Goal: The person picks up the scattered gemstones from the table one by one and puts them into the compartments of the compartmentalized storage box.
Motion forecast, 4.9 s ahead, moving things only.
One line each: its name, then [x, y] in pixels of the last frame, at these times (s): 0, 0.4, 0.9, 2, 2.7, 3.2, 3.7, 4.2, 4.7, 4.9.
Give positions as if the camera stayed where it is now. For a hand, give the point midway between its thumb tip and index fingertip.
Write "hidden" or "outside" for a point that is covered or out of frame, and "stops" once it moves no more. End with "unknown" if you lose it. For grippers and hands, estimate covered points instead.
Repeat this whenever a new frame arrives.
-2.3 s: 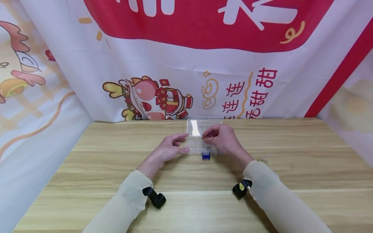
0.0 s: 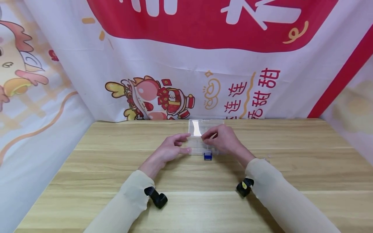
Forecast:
right hand: [200, 140] [200, 141] [200, 141] [200, 140] [200, 139] [213, 135] [232, 133] [248, 137] [261, 147] [264, 150]

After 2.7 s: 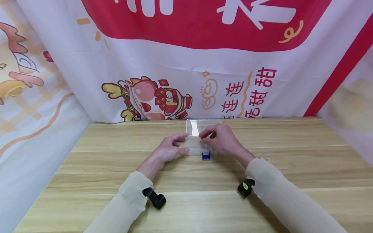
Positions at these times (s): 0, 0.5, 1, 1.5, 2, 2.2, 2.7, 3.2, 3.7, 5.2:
tiny clear gemstone: [267, 153] [267, 153] [267, 153] [267, 153] [267, 153] [267, 153] [267, 153] [267, 153] [266, 154] [257, 145]
right hand: [198, 139] [210, 134] [229, 132] [245, 136] [259, 146] [261, 149] [263, 152] [262, 154] [262, 154] [253, 145]

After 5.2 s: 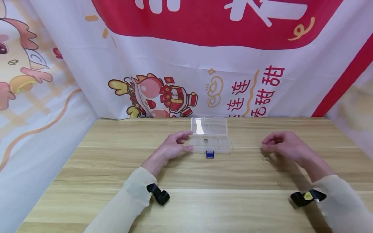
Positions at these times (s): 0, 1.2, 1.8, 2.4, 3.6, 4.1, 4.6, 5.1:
tiny clear gemstone: [263, 145] [242, 137] [230, 133] [214, 131] [204, 133] [203, 134] [200, 135] [199, 137]
right hand: [258, 144] [238, 138] [226, 134] [211, 132] [202, 133] [200, 134] [198, 136] [197, 138]

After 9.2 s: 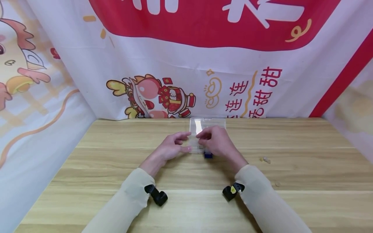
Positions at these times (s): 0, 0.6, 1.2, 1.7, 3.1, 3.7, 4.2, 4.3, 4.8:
silvery clear gemstone: [267, 160] [267, 160] [267, 160] [267, 160] [265, 158] [264, 156] [262, 150] [261, 149] [259, 146]
right hand: [195, 140] [202, 136] [228, 138] [250, 142] [259, 158] [259, 156] [257, 150] [256, 149] [254, 147]

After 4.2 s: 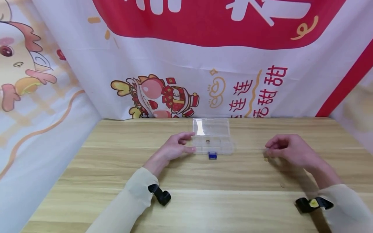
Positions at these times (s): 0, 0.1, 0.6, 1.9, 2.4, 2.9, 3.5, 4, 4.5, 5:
silvery clear gemstone: [266, 150] [266, 149] [263, 146] [258, 143] [257, 140] [253, 141] [247, 139] [242, 137] [235, 136] [230, 142]
right hand: [262, 150] [261, 149] [259, 147] [254, 142] [252, 140] [248, 140] [243, 138] [238, 136] [231, 137] [227, 142]

